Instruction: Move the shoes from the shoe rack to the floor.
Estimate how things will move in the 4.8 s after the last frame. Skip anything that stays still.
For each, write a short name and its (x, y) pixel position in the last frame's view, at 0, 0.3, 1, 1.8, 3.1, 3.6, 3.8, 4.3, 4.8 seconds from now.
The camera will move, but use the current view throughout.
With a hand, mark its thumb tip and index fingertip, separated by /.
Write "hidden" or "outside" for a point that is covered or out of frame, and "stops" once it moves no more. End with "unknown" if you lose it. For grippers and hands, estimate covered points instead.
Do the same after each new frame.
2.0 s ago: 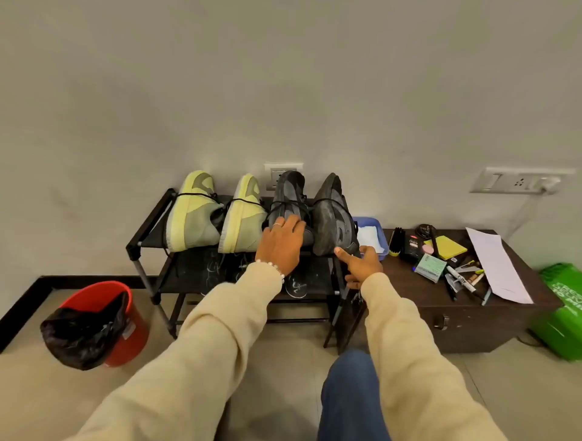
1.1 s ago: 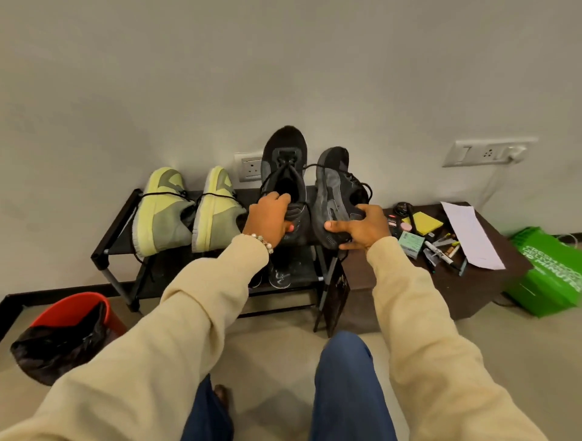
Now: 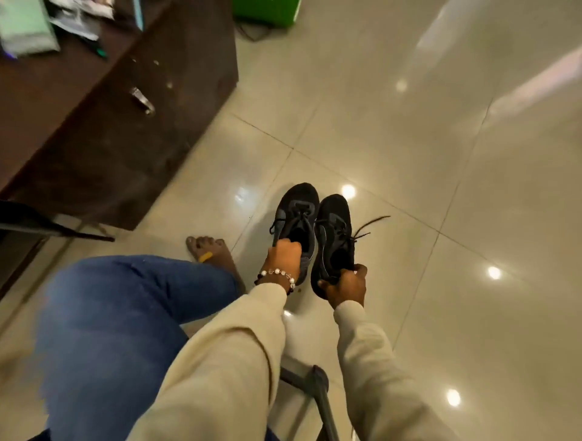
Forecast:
black and grey sneaker: (296, 229) (293, 247) (298, 245) hidden hidden hidden hidden hidden hidden
black and grey sneaker: (333, 244) (333, 259) (337, 264) hidden hidden hidden hidden hidden hidden
left hand: (298, 257)/(296, 249) (289, 282)/(290, 273) (289, 250)/(283, 242) outside unknown
right hand: (322, 285)/(339, 271) (319, 297)/(333, 292) (309, 267)/(310, 273) outside unknown

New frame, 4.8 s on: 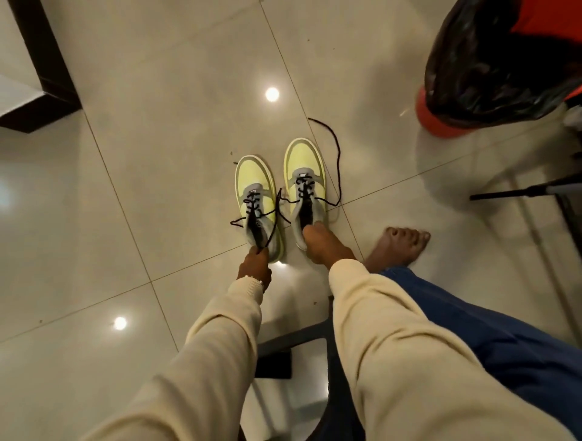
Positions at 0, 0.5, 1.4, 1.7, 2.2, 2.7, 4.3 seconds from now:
yellow and grey sneaker: (257, 204) (259, 191) stops
yellow and grey sneaker: (306, 191) (304, 179) stops
left hand: (266, 268)/(265, 250) (321, 227)/(324, 219) outside outside outside outside (469, 439)/(476, 429)
right hand: (310, 244)/(309, 234) (374, 229)/(374, 226) outside outside outside outside outside

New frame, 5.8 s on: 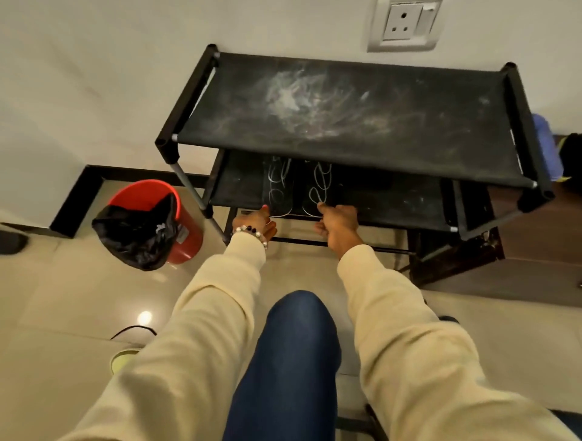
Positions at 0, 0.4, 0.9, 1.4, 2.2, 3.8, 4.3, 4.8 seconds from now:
black insole with white scribbles: (277, 185) (277, 189) (286, 232) (325, 239) (320, 192) (225, 338) (225, 338) hidden
black insole with white scribbles: (317, 187) (315, 191) (352, 249) (448, 233) (436, 217) (238, 311) (238, 311) hidden
left hand: (267, 211)/(268, 214) (273, 221)/(276, 217) (271, 301)/(275, 287) (315, 350)/(319, 320) (311, 345)/(314, 327) (210, 361)/(203, 362) (182, 302)/(185, 294) (304, 242)/(314, 233)
right hand: (320, 204)/(333, 207) (318, 217)/(320, 216) (367, 313)/(365, 301) (437, 355)/(434, 326) (433, 348)/(430, 317) (245, 329)/(253, 330) (212, 264)/(208, 261) (367, 266)/(360, 261)

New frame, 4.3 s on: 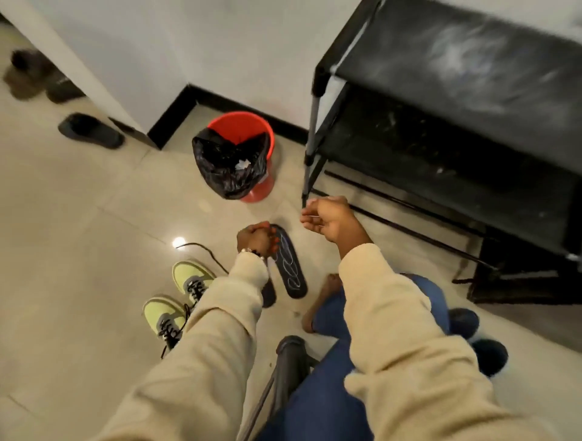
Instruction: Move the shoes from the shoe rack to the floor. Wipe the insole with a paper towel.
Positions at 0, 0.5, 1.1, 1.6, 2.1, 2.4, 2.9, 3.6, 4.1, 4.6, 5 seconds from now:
black insole with faint white marks: (488, 356) (488, 356) (488, 356) (488, 356) (488, 356) (488, 356) (488, 356) (488, 356) (488, 356) (480, 369) (534, 376)
white paper towel: outside outside outside outside outside outside outside outside (469, 399) (451, 394) (520, 406)
left hand: (266, 235)/(273, 228) (451, 218)/(468, 211) outside outside outside outside outside (551, 366)/(550, 368) (456, 363)/(466, 372) (448, 368)/(450, 368) (515, 380)/(517, 370)
right hand: (309, 209)/(308, 205) (518, 266)/(512, 258) outside outside outside outside outside outside/(578, 410) (484, 394)/(483, 407) (452, 393)/(465, 402) (542, 391)/(512, 396)

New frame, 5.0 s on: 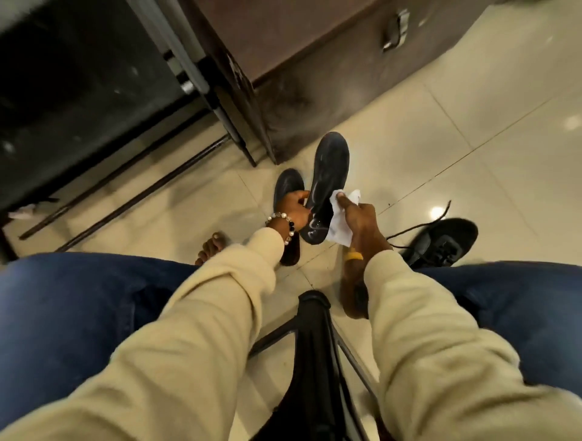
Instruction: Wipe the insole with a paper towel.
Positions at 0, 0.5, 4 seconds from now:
black insole with faint white marks: (326, 186) (350, 105) (280, 6)
white paper towel: (343, 216) (446, 93) (275, 105)
left hand: (315, 210)/(316, 197) (299, 163)/(306, 128) (259, 83)/(261, 79)
right hand: (339, 191)/(341, 210) (436, 55)/(445, 58) (310, 106)/(281, 90)

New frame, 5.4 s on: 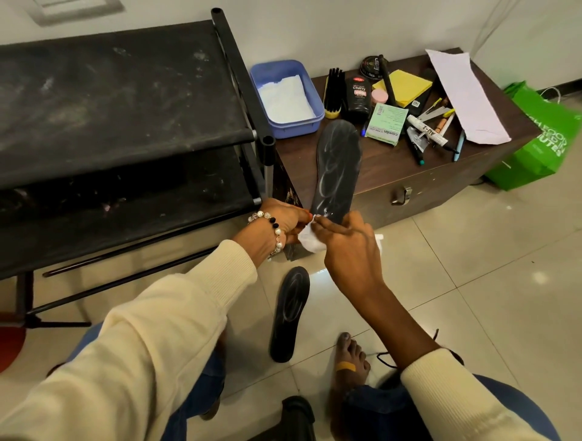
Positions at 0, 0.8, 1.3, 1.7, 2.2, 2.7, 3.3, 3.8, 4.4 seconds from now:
white paper towel: (312, 236) (314, 216) (340, 197) (336, 216) (325, 216) (320, 214) (325, 221) (357, 211) (331, 227)
left hand: (312, 218)/(310, 216) (311, 223)/(316, 220) (307, 231)/(310, 216) (306, 230)/(306, 216) (305, 230)/(306, 212) (311, 231)/(303, 204) (312, 231)/(301, 206) (311, 232)/(303, 206) (310, 233)/(310, 206)
right hand: (321, 234)/(324, 220) (329, 220)/(311, 203) (347, 202)/(336, 186) (346, 223)/(338, 198) (332, 225)/(330, 200) (328, 221)/(327, 196) (332, 227)/(328, 199) (371, 222)/(354, 192) (343, 232)/(327, 201)

